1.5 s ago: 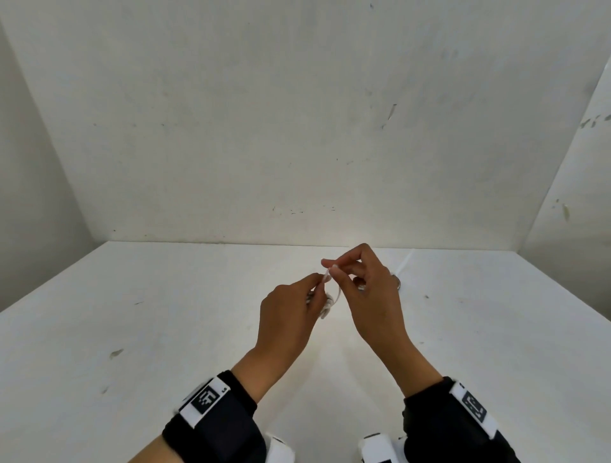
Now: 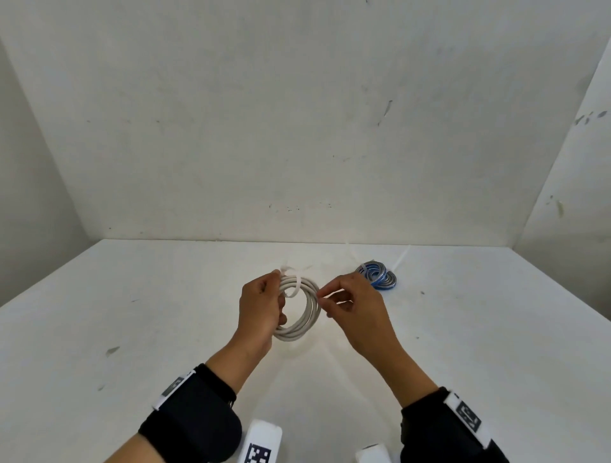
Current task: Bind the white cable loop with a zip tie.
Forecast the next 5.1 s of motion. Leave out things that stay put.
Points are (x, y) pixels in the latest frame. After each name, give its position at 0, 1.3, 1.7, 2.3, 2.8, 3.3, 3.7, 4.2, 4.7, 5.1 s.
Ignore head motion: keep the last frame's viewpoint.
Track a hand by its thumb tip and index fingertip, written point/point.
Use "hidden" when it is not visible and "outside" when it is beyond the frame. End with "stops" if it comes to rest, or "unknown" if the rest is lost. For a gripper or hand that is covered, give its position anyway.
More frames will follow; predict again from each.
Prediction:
coiled white cable: (294, 308) (317, 319) (323, 326) (322, 322) (323, 322) (318, 319) (323, 334) (314, 300) (315, 294) (318, 293)
white zip tie: (293, 280) (320, 285) (324, 291) (319, 278) (327, 277) (317, 271) (320, 274) (293, 253) (296, 250) (299, 250)
left hand: (276, 272)/(283, 295) (306, 277)/(308, 304) (314, 279)/(313, 308) (310, 270)/(311, 300) (317, 271)/(310, 292) (304, 269)/(304, 289) (314, 279)/(312, 301) (287, 265)/(294, 278) (289, 260)/(294, 272) (291, 259)/(295, 271)
right hand: (320, 300)/(321, 298) (320, 266)/(316, 266) (324, 269)/(326, 275) (320, 260)/(324, 267) (333, 256)/(339, 266) (316, 272)/(323, 279) (321, 274)/(323, 278) (331, 271)/(325, 283) (319, 298)/(320, 292) (323, 288)/(330, 289)

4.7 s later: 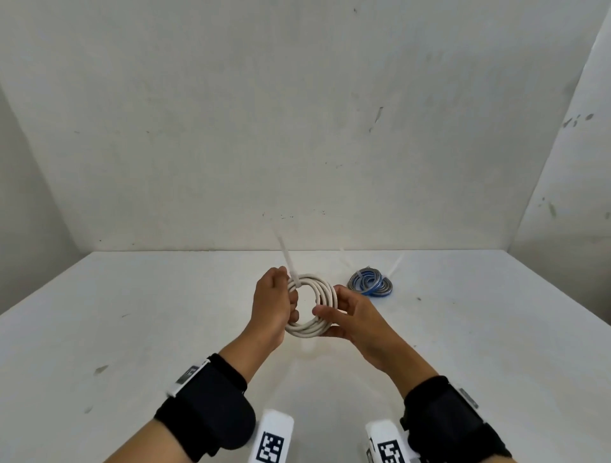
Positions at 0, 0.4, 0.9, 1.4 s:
coiled white cable: (309, 305) (312, 304) (309, 297) (358, 274)
left hand: (282, 270)/(287, 283) (284, 270)/(288, 282) (280, 273)/(289, 283) (343, 272)/(334, 265)
right hand: (313, 309)/(314, 303) (317, 299)/(325, 299) (321, 301)/(320, 302) (372, 280)/(380, 280)

